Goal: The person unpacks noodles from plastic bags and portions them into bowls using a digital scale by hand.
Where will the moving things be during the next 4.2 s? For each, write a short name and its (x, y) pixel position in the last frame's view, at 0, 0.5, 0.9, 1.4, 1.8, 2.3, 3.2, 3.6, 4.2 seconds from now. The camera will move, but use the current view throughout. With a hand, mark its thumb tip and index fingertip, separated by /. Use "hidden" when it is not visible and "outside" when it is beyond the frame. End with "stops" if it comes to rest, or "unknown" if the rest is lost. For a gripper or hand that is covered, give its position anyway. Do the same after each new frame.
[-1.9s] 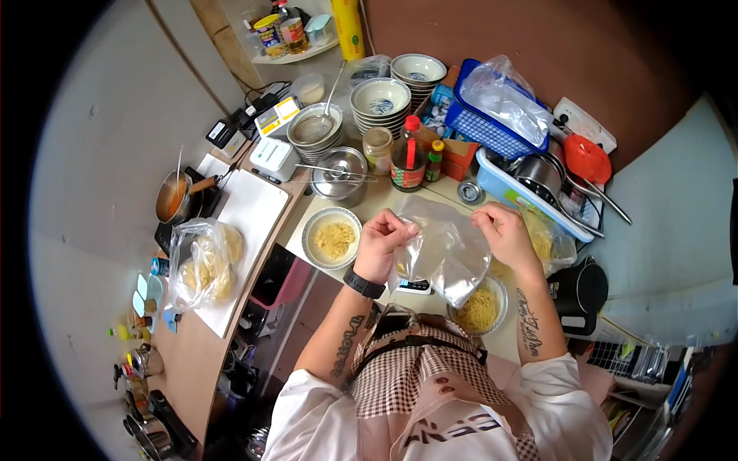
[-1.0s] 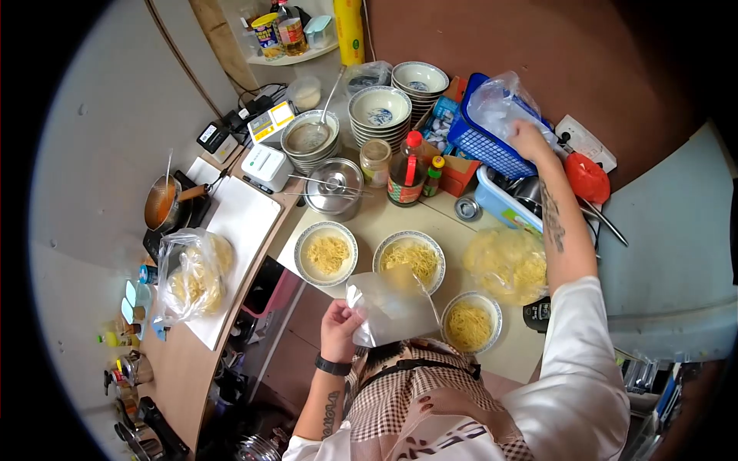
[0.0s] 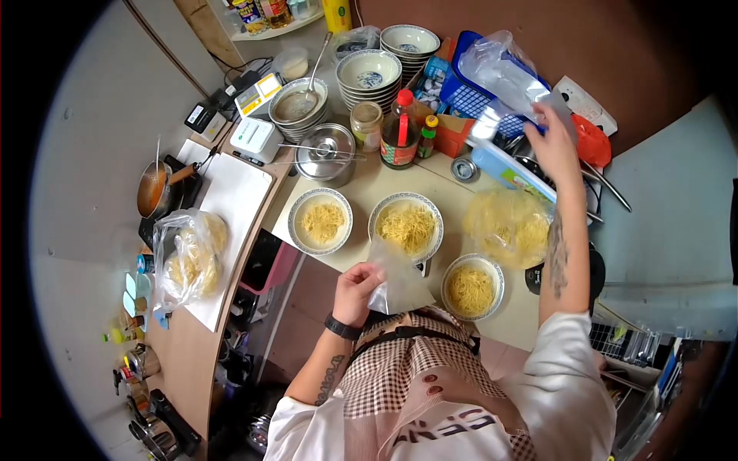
small clear plastic bag: (398, 279) (386, 290) (384, 273) (406, 263) (382, 275) (369, 292) (376, 282) (406, 243) (406, 233)
small clear plastic bag: (525, 104) (513, 75) (511, 83) stops
portion of yellow noodles: (406, 227) (406, 227) (406, 227) (406, 227) (406, 227) (395, 230) (405, 281) (404, 242) (406, 233)
left hand: (381, 275)/(379, 270) (367, 290)/(363, 288) (373, 269)/(370, 269) (356, 285)/(346, 280) (358, 282)/(357, 275) (337, 293)/(333, 299) (355, 278)/(356, 280) (390, 243)/(391, 242) (369, 217)/(367, 215)
right hand: (529, 121)/(531, 110) (469, 81)/(467, 89) (447, 193)/(449, 190) (450, 243)/(456, 247) (390, 297)/(387, 285) (401, 243)/(404, 215) (402, 286)/(384, 269) (413, 238)/(412, 228) (450, 221)/(448, 216)

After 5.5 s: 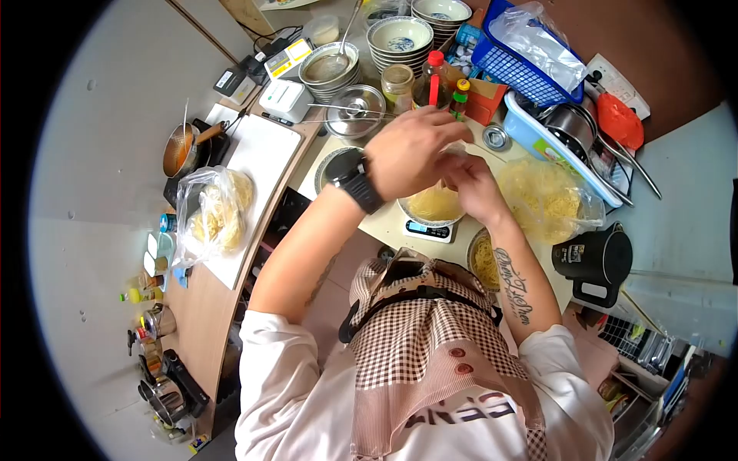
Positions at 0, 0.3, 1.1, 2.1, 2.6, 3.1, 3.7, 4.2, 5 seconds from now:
small clear plastic bag: (436, 196) (436, 192) (389, 199) hidden hidden hidden hidden hidden hidden
portion of yellow noodles: (434, 203) (435, 196) (379, 199) hidden hidden hidden hidden hidden hidden
portion of yellow noodles: (485, 263) (485, 263) (485, 263) (485, 263) (485, 263) (485, 263) (485, 263) (485, 263) (502, 266)
clump of pale yellow noodles: hidden hidden hidden hidden hidden hidden (552, 190) (581, 213) (585, 259)
left hand: (452, 155)/(461, 135) (435, 181)/(435, 167) (364, 164)/(368, 162) (218, 211)/(213, 205) (235, 206)/(228, 196) (545, 205)/(552, 197) (544, 149)/(545, 146) (536, 161)/(534, 144) (498, 274)/(511, 258)
right hand: (445, 163)/(434, 171) (444, 160)/(434, 173) (382, 289)/(375, 284) (389, 259)/(395, 252) (561, 231)/(561, 232) (577, 194)/(578, 187) (557, 203)/(564, 190) (582, 222)/(592, 204) (597, 267)/(602, 246)

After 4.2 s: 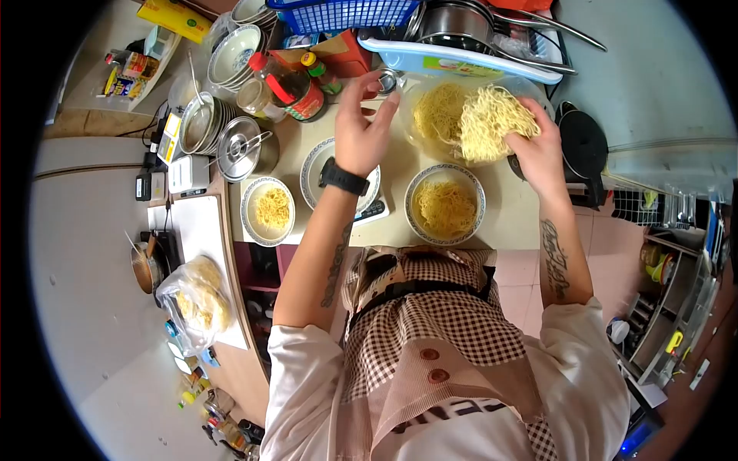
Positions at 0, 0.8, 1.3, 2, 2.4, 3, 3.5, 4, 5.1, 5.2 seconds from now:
portion of yellow noodles: (444, 206) (454, 211) (359, 169) (341, 181) stops
clump of pale yellow noodles: (496, 122) (542, 175) (515, 186) (447, 206) (448, 204) (470, 210) (482, 216) (474, 206) (458, 196) (452, 198)
left hand: (394, 100)/(382, 82) (451, 223)/(458, 199) (361, 189)/(356, 159) (307, 239)/(302, 232) (431, 229)/(432, 208) (429, 214)/(432, 204) (434, 209)/(434, 203) (440, 221)/(434, 193) (437, 236)/(434, 218) (421, 248)/(419, 227)
right hand: (503, 133)/(506, 104) (548, 182)/(544, 151) (525, 188)/(518, 162) (451, 211)/(453, 203) (447, 212)/(448, 205) (470, 207)/(470, 198) (512, 205)/(518, 195) (482, 197)/(482, 187) (192, 131)/(172, 99) (246, 158)/(229, 141)

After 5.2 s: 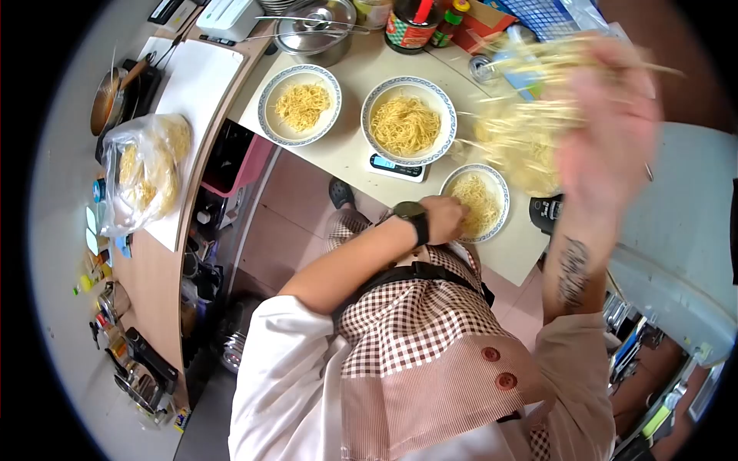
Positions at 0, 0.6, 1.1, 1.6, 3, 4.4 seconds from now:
small clear plastic bag: hidden hidden hidden hidden (637, 14) (429, 198)
left hand: (458, 233)/(462, 213) (400, 226)/(398, 207) (437, 235)/(441, 216) (492, 213)/(497, 205) (369, 189)/(368, 179) (431, 192)/(403, 196)
right hand: (577, 79)/(575, 48) (463, 180)/(469, 165) (483, 192)/(485, 192) (507, 215)/(506, 213) unknown

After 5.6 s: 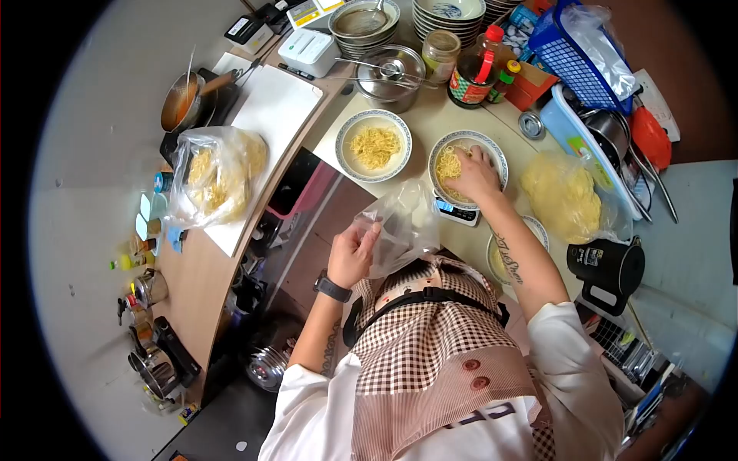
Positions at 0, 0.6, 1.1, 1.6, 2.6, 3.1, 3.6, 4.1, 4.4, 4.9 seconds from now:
small clear plastic bag: (401, 225) (420, 191) (492, 173) (485, 172) (505, 181) (510, 182) (506, 199) (501, 209) (498, 193) (514, 203)
portion of yellow noodles: (459, 168) (475, 199) (491, 171) (478, 166) (501, 192) (505, 185) (496, 209) (492, 215) (492, 187) (507, 214)
left hand: (376, 227)/(379, 224) (415, 214)/(417, 189) (478, 162)/(483, 159) (477, 148)/(484, 155) (522, 166)/(520, 159) (509, 156)/(501, 150) (534, 191)/(540, 182) (510, 185)/(519, 168) (506, 185)/(508, 177) (538, 157)/(539, 162)
right hand: (455, 182)/(459, 149) (471, 200)/(451, 177) (492, 180)/(502, 159) (512, 165)/(517, 161) (520, 172)/(517, 163) (545, 162)/(531, 153) (495, 190)/(492, 161) (527, 169)/(508, 173) (523, 194)/(517, 188) (548, 188)/(556, 192)

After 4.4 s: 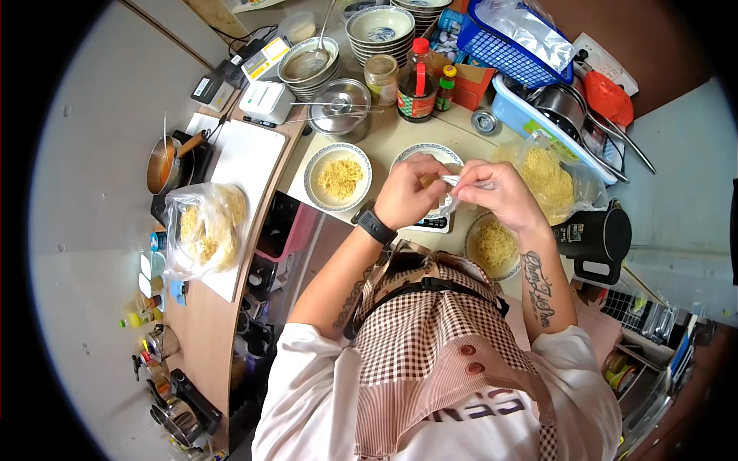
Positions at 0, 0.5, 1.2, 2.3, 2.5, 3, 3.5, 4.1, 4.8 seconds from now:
small clear plastic bag: (438, 194) (449, 199) (415, 257) hidden hidden hidden hidden hidden hidden
portion of yellow noodles: (431, 190) (444, 210) (415, 257) hidden hidden hidden hidden hidden hidden
clump of pale yellow noodles: hidden hidden hidden hidden (542, 168) (546, 171) (572, 182) (555, 173) (560, 171)
left hand: (444, 185)/(446, 176) (461, 150)/(466, 155) (405, 264)/(410, 238) (192, 228)/(177, 225) (230, 227)/(215, 222) (511, 223)/(518, 214) (544, 194)/(549, 164) (539, 156)/(542, 148) (550, 171)/(550, 154)
right hand: (460, 188)/(455, 184) (478, 176)/(486, 178) (427, 276)/(421, 272) (538, 198)/(540, 190) (550, 173)/(554, 164) (560, 179)/(561, 175) (588, 184)/(592, 175) (570, 183)/(576, 171) (576, 173)/(580, 164)

